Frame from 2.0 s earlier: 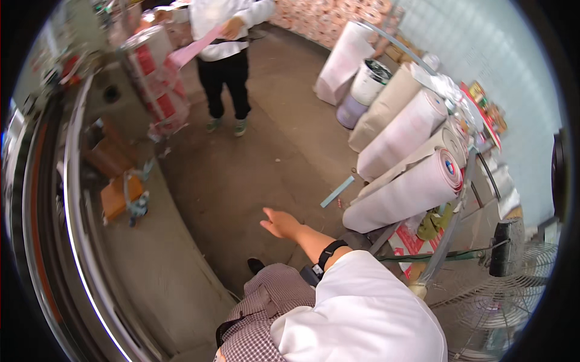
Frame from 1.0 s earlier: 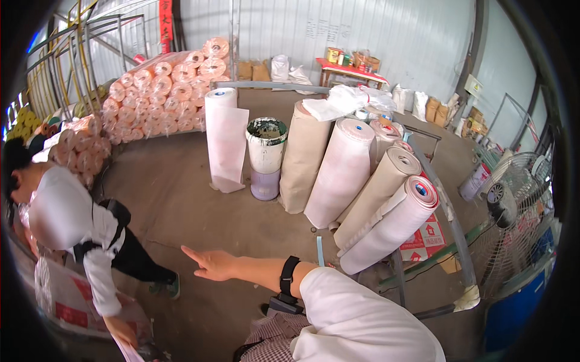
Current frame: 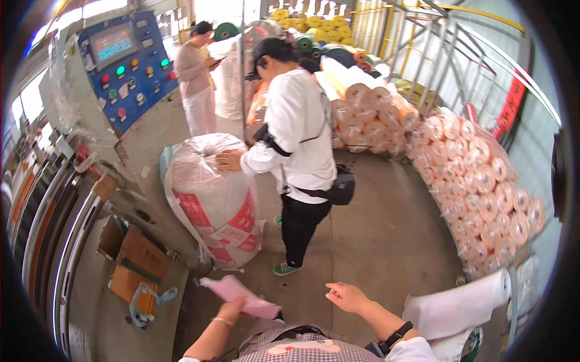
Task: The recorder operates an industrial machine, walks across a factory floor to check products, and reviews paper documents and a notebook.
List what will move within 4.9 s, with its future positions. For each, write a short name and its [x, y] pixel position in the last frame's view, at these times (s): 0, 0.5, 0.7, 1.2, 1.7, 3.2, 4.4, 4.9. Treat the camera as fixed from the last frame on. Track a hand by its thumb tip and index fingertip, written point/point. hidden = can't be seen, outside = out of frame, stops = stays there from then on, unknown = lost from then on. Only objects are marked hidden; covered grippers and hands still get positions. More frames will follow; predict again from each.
pink paper slip: [239, 297] [288, 237] [281, 222] [275, 227] [274, 226] [312, 194] [273, 154] [284, 115]
left hand: [243, 297]/[244, 296] [292, 251]/[287, 249] [303, 252]/[283, 243] [315, 247]/[277, 235] [289, 244]/[276, 245] [302, 207]/[302, 211] [267, 175]/[268, 177] [267, 137]/[266, 143]
right hand: [329, 297]/[329, 286] [297, 253]/[298, 251] [289, 235]/[287, 234] [299, 238]/[281, 232] [294, 236]/[284, 231] [320, 201]/[320, 204] [293, 152]/[294, 157] [287, 125]/[287, 129]

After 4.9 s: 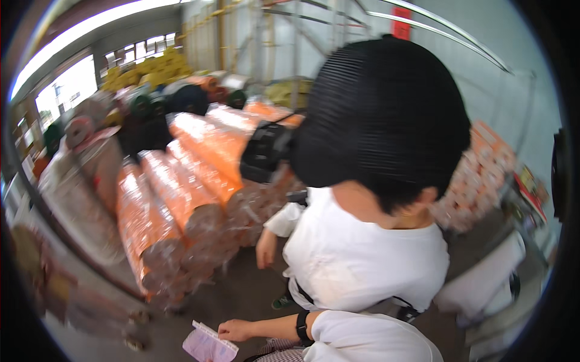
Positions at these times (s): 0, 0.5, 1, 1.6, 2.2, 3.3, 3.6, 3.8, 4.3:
pink paper slip: [209, 345] [208, 321] hidden hidden [304, 314] [453, 320] [457, 318] [463, 336] hidden
left hand: [210, 361]/[212, 360] [199, 334]/[201, 334] [166, 321]/[164, 322] [246, 315]/[244, 315] [291, 316]/[290, 317] [438, 315]/[434, 317] [452, 303]/[450, 306] [454, 327]/[451, 331] outside
right hand: [219, 339]/[221, 336] [252, 332]/[255, 329] [276, 336]/[278, 332] [334, 332]/[334, 318] [486, 259]/[500, 242] [462, 322]/[459, 323] [462, 328]/[457, 329] [465, 345]/[459, 346] unknown

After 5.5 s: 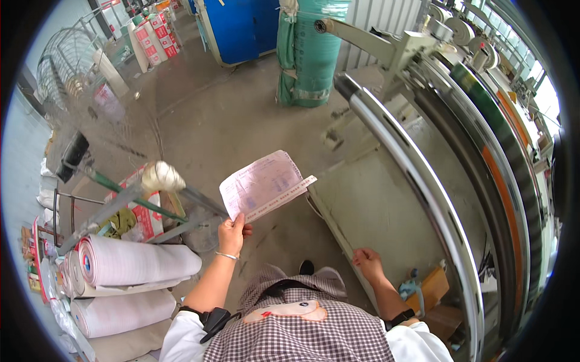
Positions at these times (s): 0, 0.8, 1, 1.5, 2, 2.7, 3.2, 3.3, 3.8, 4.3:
pink paper slip: [264, 186] [249, 86] [242, 90] [231, 78] [185, 90] [166, 78] [160, 54] [160, 52] [174, 32] [188, 8]
left hand: [241, 214]/[245, 221] [239, 99]/[242, 103] [232, 99]/[234, 101] [219, 84]/[220, 85] [182, 97]/[183, 99] [161, 82]/[162, 83] [157, 57]/[157, 57] [157, 55]/[157, 55] [169, 34]/[170, 35] [185, 9]/[185, 10]
right hand: [358, 252]/[354, 253] [334, 211]/[336, 215] [316, 218]/[314, 224] [281, 111]/[286, 121] [243, 62]/[246, 65] [192, 47]/[195, 49] [186, 36]/[189, 37] [182, 30]/[184, 32] [194, 21]/[196, 23] [196, 11]/[197, 12]

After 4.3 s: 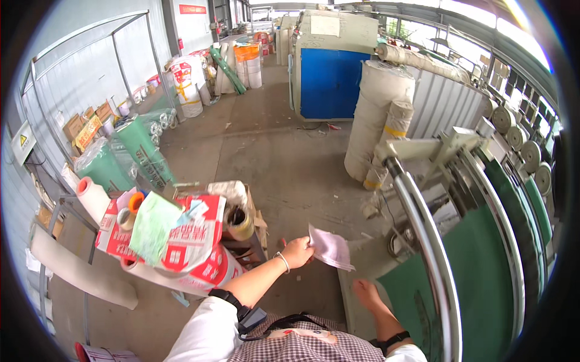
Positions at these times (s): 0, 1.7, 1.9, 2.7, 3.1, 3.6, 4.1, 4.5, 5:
pink paper slip: [330, 248] [225, 129] [225, 99] [226, 83] [227, 65] [234, 57] [242, 49] stops
left hand: [315, 248]/[311, 249] [223, 128]/[222, 130] [222, 101]/[222, 102] [224, 82]/[221, 83] [223, 64]/[220, 65] [232, 57]/[232, 59] [237, 48]/[237, 50] stops
right hand: [355, 284]/[355, 285] [278, 98]/[278, 101] [276, 91]/[277, 94] [266, 65]/[267, 66] [261, 56]/[262, 56] [250, 48]/[251, 47] stops

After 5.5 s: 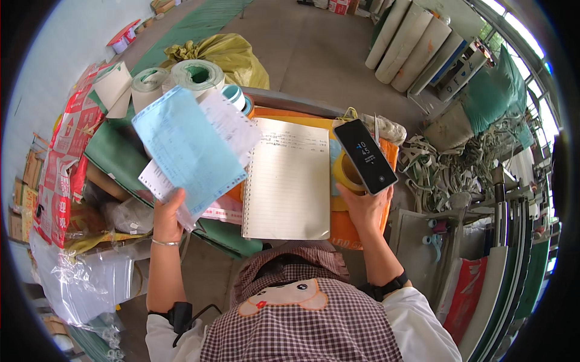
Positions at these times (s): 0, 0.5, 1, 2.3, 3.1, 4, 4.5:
pink paper slip: [222, 209] [215, 212] [194, 198] [219, 226] [225, 222] [250, 226] [256, 233]
bunch of blue and white forms: [192, 149] [181, 165] [135, 171] [166, 207] [171, 196] [193, 188] [197, 193]
spiral notebook: [287, 179] [287, 179] [287, 179] [315, 91] [251, 82] [244, 118] [244, 118]
yellow tape roll: [352, 171] [346, 164] [352, 162] [321, 172] stops
creased blue paper sheet: hidden hidden hidden [279, 170] [279, 170] [302, 170] [299, 169]
left hand: [184, 191]/[182, 177] [172, 203]/[171, 192] [139, 209]/[137, 196] [173, 237]/[171, 228] [176, 230]/[174, 220] [201, 215]/[199, 203] [214, 222]/[211, 209]
right hand: [342, 186]/[368, 163] [338, 180]/[365, 155] [347, 177]/[375, 153] [374, 65]/[373, 89] [267, 120]/[258, 109] [308, 150]/[311, 145] [289, 151]/[301, 149]

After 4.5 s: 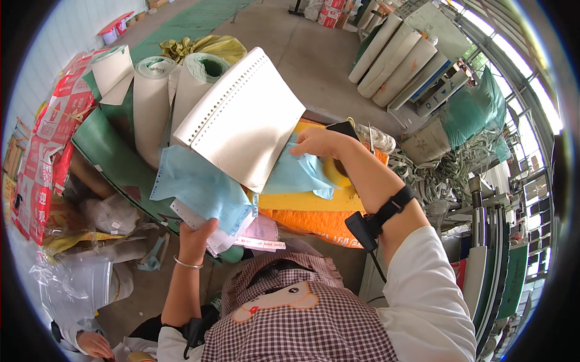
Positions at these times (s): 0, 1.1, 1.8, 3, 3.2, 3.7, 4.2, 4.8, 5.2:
pink paper slip: [256, 233] [266, 224] [324, 171] [321, 146] [304, 155] [299, 149] [304, 151] [342, 153] [342, 153]
bunch of blue and white forms: [201, 190] [215, 165] [220, 66] [272, 110] [260, 105] [254, 107] [255, 105] [283, 110] [283, 110]
black smartphone: [344, 131] [344, 131] [344, 131] [344, 131] [344, 131] [344, 131] [344, 131] [344, 131] [338, 165]
creased blue paper sheet: [299, 172] [307, 189] [344, 198] [304, 194] [304, 194] [303, 196] [332, 210] [292, 182] [301, 213]
left hand: [214, 221]/[210, 208] [267, 194]/[255, 190] [207, 134]/[201, 109] [286, 184]/[307, 155] [270, 180]/[284, 149] [267, 175]/[280, 145] [270, 173]/[281, 144] [278, 232]/[282, 205] [298, 248]/[299, 222]
right hand: [293, 154]/[301, 153] [302, 182]/[311, 175] [312, 149]/[311, 135] [322, 185]/[320, 155] [321, 187]/[315, 150] [324, 182]/[320, 158] [359, 213]/[358, 191] [328, 196]/[330, 182] [362, 202]/[368, 196]

